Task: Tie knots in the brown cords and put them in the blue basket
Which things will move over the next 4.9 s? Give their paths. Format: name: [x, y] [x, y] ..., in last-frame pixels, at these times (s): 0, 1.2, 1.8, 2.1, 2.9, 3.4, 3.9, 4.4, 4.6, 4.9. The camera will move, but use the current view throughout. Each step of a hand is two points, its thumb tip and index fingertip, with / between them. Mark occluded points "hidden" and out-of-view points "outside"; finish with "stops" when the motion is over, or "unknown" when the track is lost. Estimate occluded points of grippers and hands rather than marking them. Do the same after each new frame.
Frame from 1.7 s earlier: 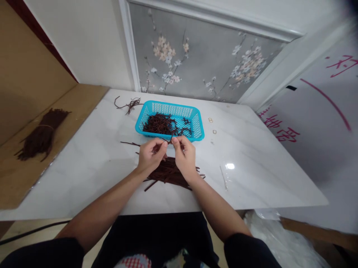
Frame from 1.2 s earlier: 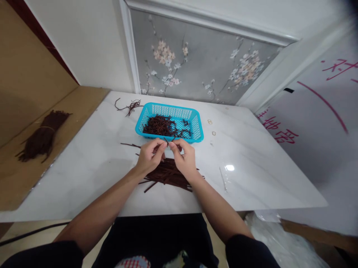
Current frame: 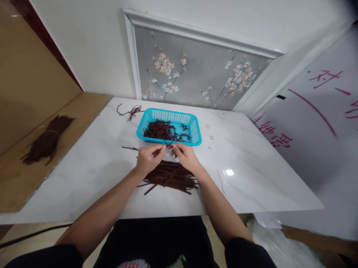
left hand: [165, 148]/[166, 152] [165, 143]/[165, 148] [163, 140]/[165, 144] [168, 145]/[168, 144] [167, 146]/[167, 143] [168, 147]/[171, 144] [169, 146]/[165, 142] [172, 150]/[169, 147] stops
right hand: [173, 146]/[170, 153] [177, 146]/[178, 151] [180, 141]/[177, 144] [178, 141]/[176, 146] [172, 144]/[174, 140] [171, 146]/[172, 142] [169, 149]/[170, 144] [173, 147]/[173, 145] stops

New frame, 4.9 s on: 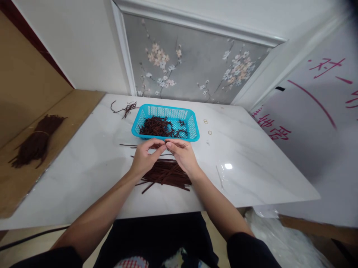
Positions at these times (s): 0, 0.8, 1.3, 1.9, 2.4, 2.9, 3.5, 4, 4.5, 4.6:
brown cord: [166, 141] [166, 148] [166, 150] [166, 144] [164, 143] [167, 143] [164, 143] stops
left hand: [166, 146]/[166, 145] [163, 147]/[166, 148] [159, 152]/[166, 154] [167, 147]/[164, 148] [165, 144]/[165, 147] [163, 147]/[165, 145] [162, 146]/[162, 147] stops
right hand: [167, 143]/[168, 140] [168, 145]/[168, 145] [165, 146]/[167, 148] [168, 145]/[169, 143] [167, 144]/[167, 142] [168, 144]/[168, 141] [167, 143]/[167, 142] [167, 146]/[166, 143] [165, 146]/[164, 146] [165, 147]/[164, 147]

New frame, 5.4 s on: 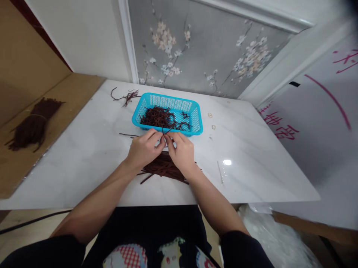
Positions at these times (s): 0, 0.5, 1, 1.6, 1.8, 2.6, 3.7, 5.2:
brown cord: hidden hidden hidden hidden hidden hidden [164, 149] [170, 132]
left hand: [162, 137]/[162, 137] [160, 138]/[161, 140] [161, 138]/[161, 140] [162, 135]/[157, 144] [162, 135]/[158, 143] [164, 138]/[161, 146] [156, 121]/[164, 128] [162, 133]/[163, 134]
right hand: [167, 137]/[165, 137] [166, 137]/[164, 139] [166, 138]/[164, 138] [167, 136]/[164, 139] [169, 134]/[166, 139] [169, 135]/[165, 140] [167, 148]/[164, 149] [177, 131]/[173, 132]

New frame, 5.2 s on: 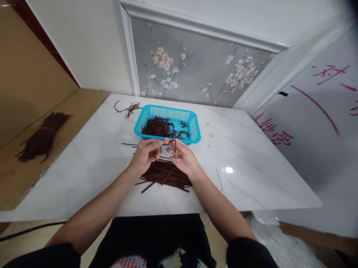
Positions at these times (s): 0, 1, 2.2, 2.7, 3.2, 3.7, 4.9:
right hand: [176, 140]/[172, 141] [170, 143]/[169, 138] stops

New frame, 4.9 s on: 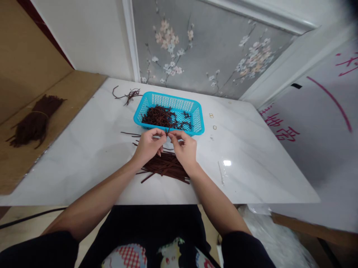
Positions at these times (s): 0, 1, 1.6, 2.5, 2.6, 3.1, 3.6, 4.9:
brown cord: [167, 133] [166, 137] [168, 134] [166, 135] [167, 135] [169, 135] [167, 135] [170, 143]
right hand: [171, 135]/[168, 133] [167, 141]/[169, 140] [171, 135]/[171, 134] [167, 138]/[168, 137] [168, 137]/[169, 138] [169, 136]/[177, 130] [166, 137]/[177, 127] [172, 136]/[169, 142]

